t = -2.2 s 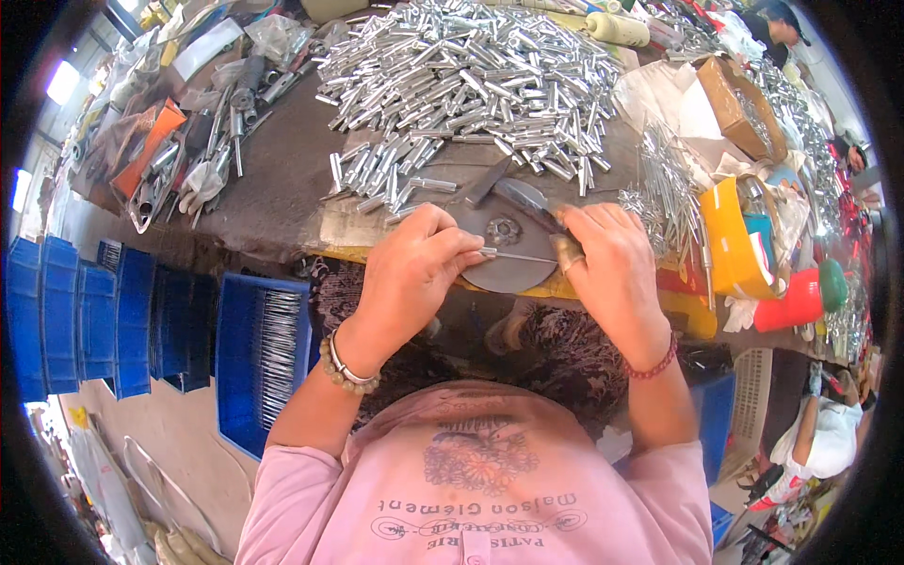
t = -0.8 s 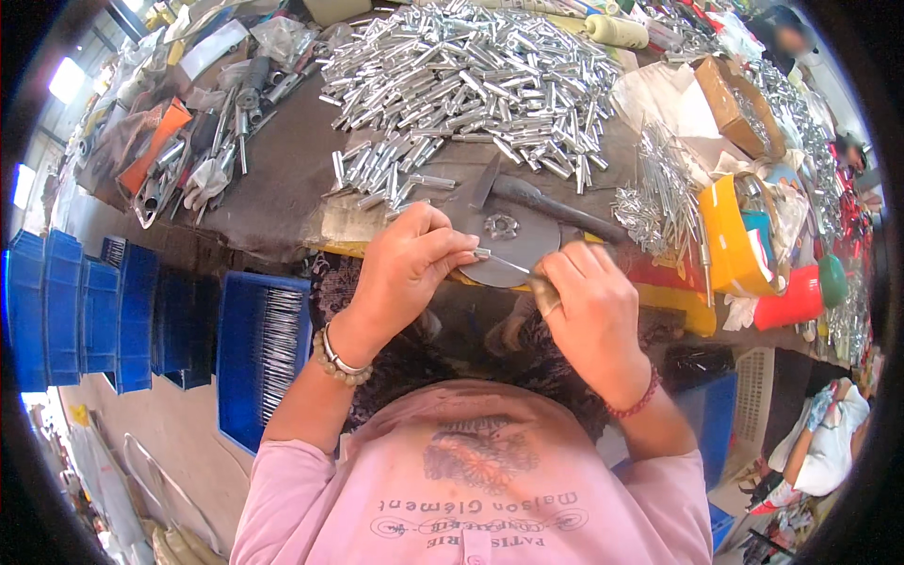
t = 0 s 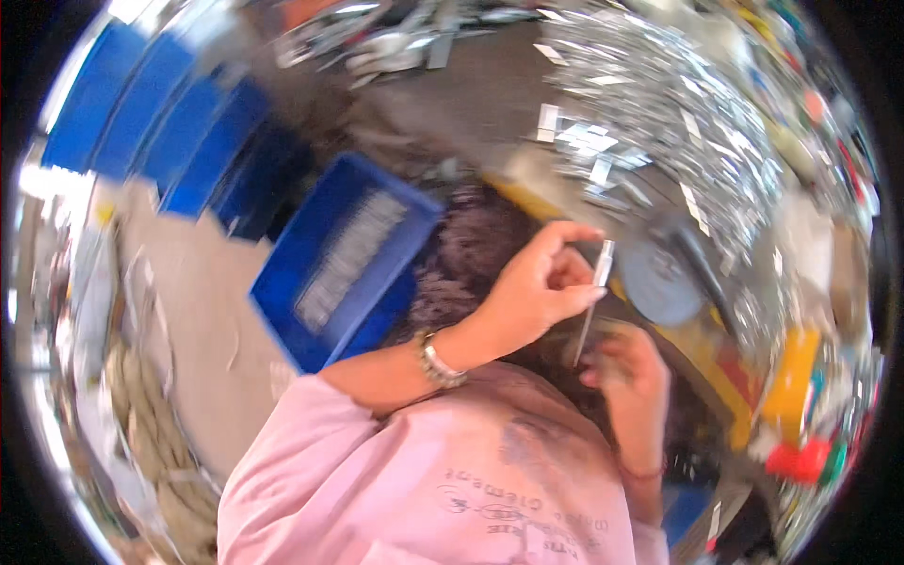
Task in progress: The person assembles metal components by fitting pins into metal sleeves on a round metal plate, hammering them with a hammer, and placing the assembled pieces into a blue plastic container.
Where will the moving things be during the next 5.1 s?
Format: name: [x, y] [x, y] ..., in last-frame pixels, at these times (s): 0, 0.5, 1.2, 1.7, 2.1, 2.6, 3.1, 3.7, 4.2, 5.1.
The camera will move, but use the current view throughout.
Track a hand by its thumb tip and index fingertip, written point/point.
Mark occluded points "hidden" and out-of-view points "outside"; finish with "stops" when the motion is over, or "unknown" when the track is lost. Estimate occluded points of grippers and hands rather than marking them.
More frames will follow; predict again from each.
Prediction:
silver sleeve with fitted pin: [597, 290] [321, 267] hidden hidden hidden hidden hidden hidden hidden hidden
silver metal sleeve: hidden hidden hidden [593, 193] [620, 236] [625, 260] [626, 265] stops
thin metal pin: hidden hidden hidden hidden hidden [743, 264] [656, 281] [651, 284] [647, 288] [658, 296]
left hand: [597, 294]/[592, 234] [322, 265]/[309, 255] [316, 238]/[305, 237] [578, 198]/[583, 182] [609, 241]/[617, 229] [613, 264]/[619, 249] [613, 268]/[621, 253] stops
right hand: [598, 352]/[596, 335] [685, 310]/[686, 291] [666, 321]/[663, 308] [654, 342]/[661, 328] [762, 275]/[770, 261] [739, 287]/[741, 268] [668, 314]/[671, 293] [674, 302]/[669, 288] [672, 300]/[672, 289] [728, 291]/[729, 282]

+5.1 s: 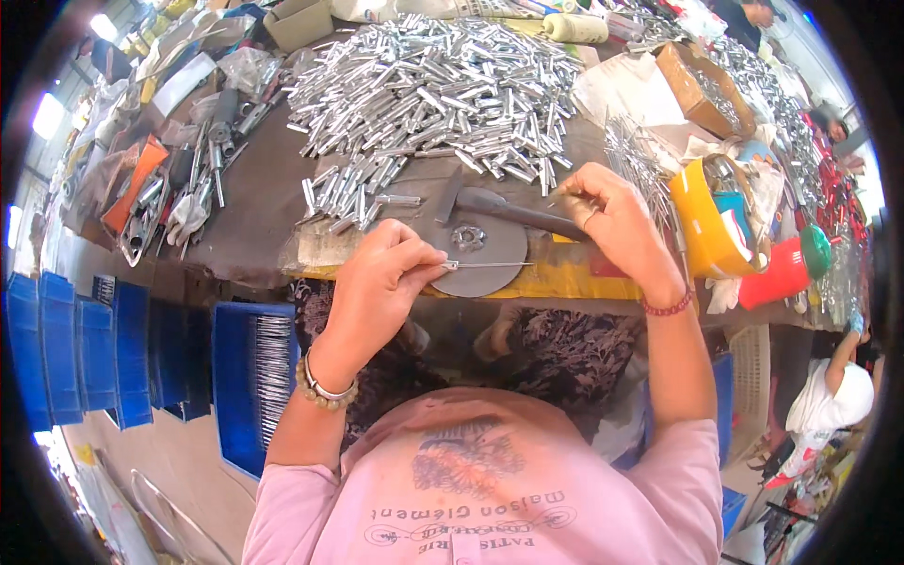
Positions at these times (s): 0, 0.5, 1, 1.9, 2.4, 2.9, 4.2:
dark metal hammer: [511, 213] [511, 213] [511, 213] [509, 243] [534, 231] [513, 218] [530, 223]
thin metal pin: [494, 264] [468, 263] [474, 262] [485, 259] [492, 257] [492, 265] [459, 316]
left hand: [434, 272]/[434, 259] [435, 269]/[438, 257] [436, 269]/[437, 257] [435, 269]/[436, 255] [436, 268]/[435, 254] [436, 282]/[454, 263] [433, 287]/[416, 245]
right hand: [570, 207]/[565, 199] [477, 255]/[475, 247] [474, 264]/[468, 255] [544, 282]/[523, 254] [556, 276]/[546, 244] [537, 249]/[526, 219] [465, 343]/[455, 332]

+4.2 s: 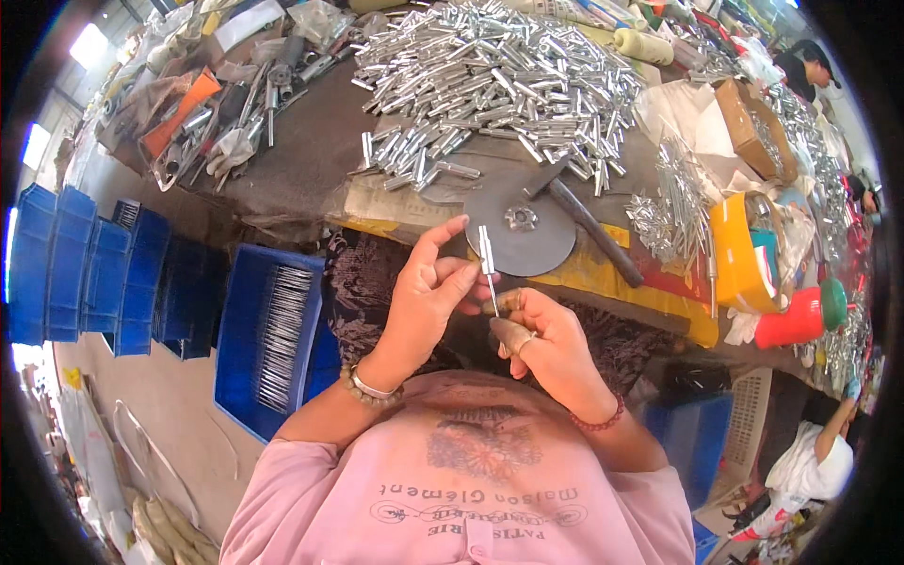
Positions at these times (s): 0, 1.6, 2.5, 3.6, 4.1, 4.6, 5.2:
silver metal sleeve: hidden hidden [378, 148] [480, 229] [489, 237] [489, 237] [482, 240]
thin metal pin: hidden hidden hidden hidden [534, 240] [520, 242] [509, 242]
left hand: [474, 265]/[463, 222] [255, 338]/[246, 346] [377, 164]/[374, 143] [467, 244]/[475, 226] [478, 244]/[481, 228] [481, 245]/[481, 229] [470, 248]/[476, 234]
right hand: [496, 327]/[487, 315] [550, 270]/[543, 254] [670, 228]/[670, 206] [634, 186]/[639, 173] [561, 261]/[554, 256] [545, 250]/[546, 250] [534, 244]/[529, 243]

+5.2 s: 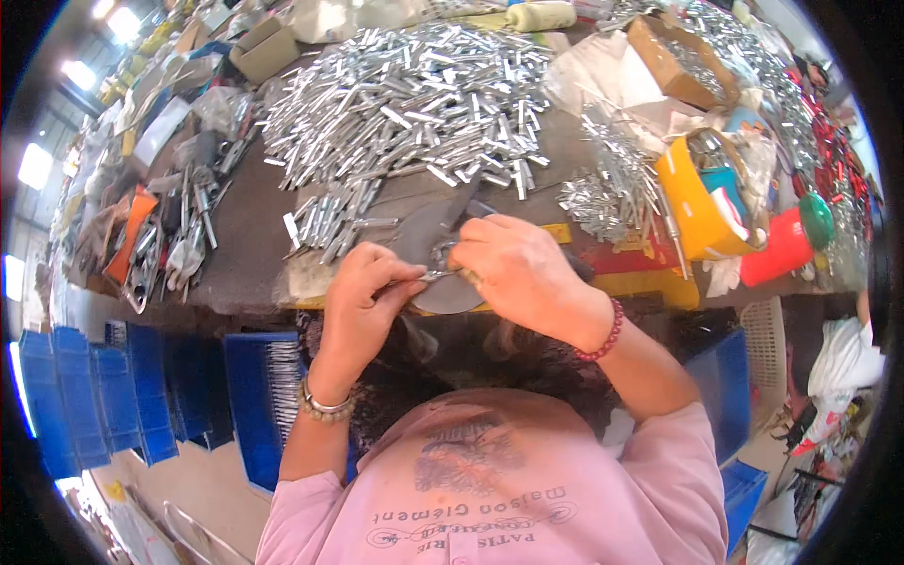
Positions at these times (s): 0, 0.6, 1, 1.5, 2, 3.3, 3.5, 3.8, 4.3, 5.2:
dark metal hammer: [486, 212] [486, 212] [486, 212] [486, 212] [486, 212] [486, 212] [486, 212] [486, 212] [486, 212] [500, 246]
silver metal sleeve: [424, 277] [425, 278] [421, 281] [442, 268] [434, 280] hidden hidden [415, 272] [417, 282] [429, 277]
thin metal pin: [448, 273] [471, 270] [456, 275] [471, 261] [454, 278] hidden hidden hidden [455, 274] [473, 266]
right hand: [472, 268]/[466, 268] [566, 192]/[562, 189] [554, 202]/[555, 195] [485, 253]/[482, 240] [459, 273]/[455, 262] [436, 282]/[434, 269] [429, 284]/[427, 275] [447, 288]/[442, 280] [494, 239]/[491, 214] [511, 270]/[494, 235]

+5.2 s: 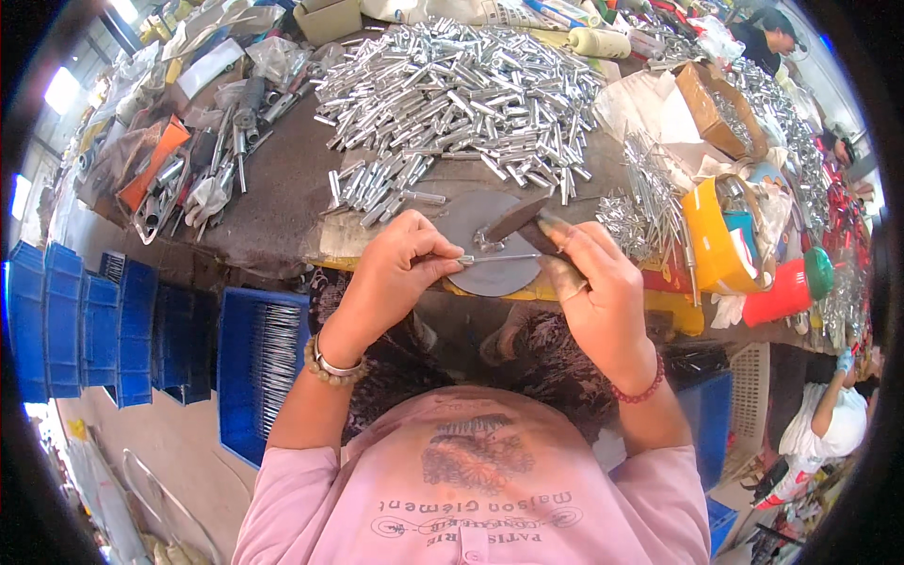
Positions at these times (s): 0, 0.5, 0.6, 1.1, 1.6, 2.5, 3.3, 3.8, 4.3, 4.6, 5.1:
silver metal sleeve: [462, 260] [461, 260] [470, 256] [445, 265] [474, 262] [248, 367] hidden hidden hidden hidden hidden
thin metal pin: [507, 257] [505, 262] [513, 259] [481, 278] [485, 309] [243, 379] hidden hidden hidden hidden hidden
left hand: [454, 266]/[454, 253] [453, 268]/[453, 254] [460, 264]/[459, 252] [436, 276]/[438, 261] [448, 285]/[440, 238] [257, 373]/[242, 369] [268, 394]/[255, 392] [328, 242]/[330, 221] [421, 219]/[422, 206] [421, 223]/[418, 211] [419, 226]/[417, 215]
right hand: [549, 264]/[543, 226] [546, 265]/[533, 225] [553, 256]/[546, 212] [499, 301]/[517, 294] [487, 342]/[480, 332] [540, 251]/[535, 227] [524, 266]/[521, 254] [506, 283]/[499, 271] [633, 229]/[634, 213] [634, 160]/[637, 147] [632, 171]/[625, 159]

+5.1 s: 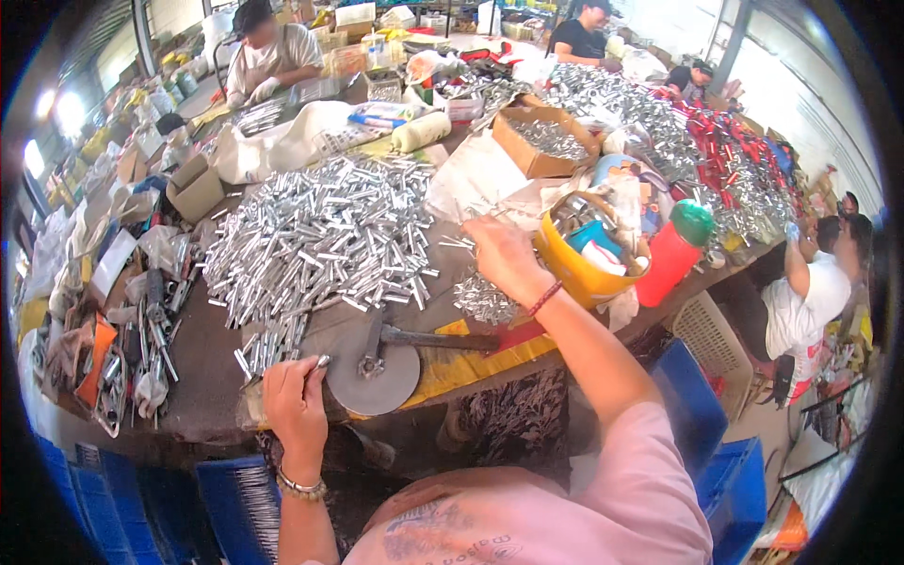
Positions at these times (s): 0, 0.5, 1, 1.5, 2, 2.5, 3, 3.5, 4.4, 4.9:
silver metal sleeve: [322, 362] [354, 384] [363, 380] [360, 388] [363, 390] [362, 389] [357, 396] [372, 381] stops
thin metal pin: [473, 219] [412, 295] [392, 377] [389, 379] [384, 381] [399, 374] [390, 384] [391, 375] [398, 373] [403, 372]
left hand: [319, 371]/[313, 363] [351, 393]/[346, 380] [355, 387]/[351, 377] [354, 397]/[350, 384] [358, 400]/[357, 389] [357, 399]/[354, 387] [354, 406]/[348, 395] [364, 392]/[360, 379] [361, 398]/[351, 388] [362, 397]/[355, 387]
right hand: [481, 241]/[471, 234] [422, 309]/[404, 293] [423, 369]/[422, 372] [422, 374]/[419, 375] [410, 374]/[409, 376] [480, 299]/[470, 295] [465, 306]/[462, 301] [388, 359]/[373, 340] [373, 388]/[351, 375] [439, 356]/[416, 334]

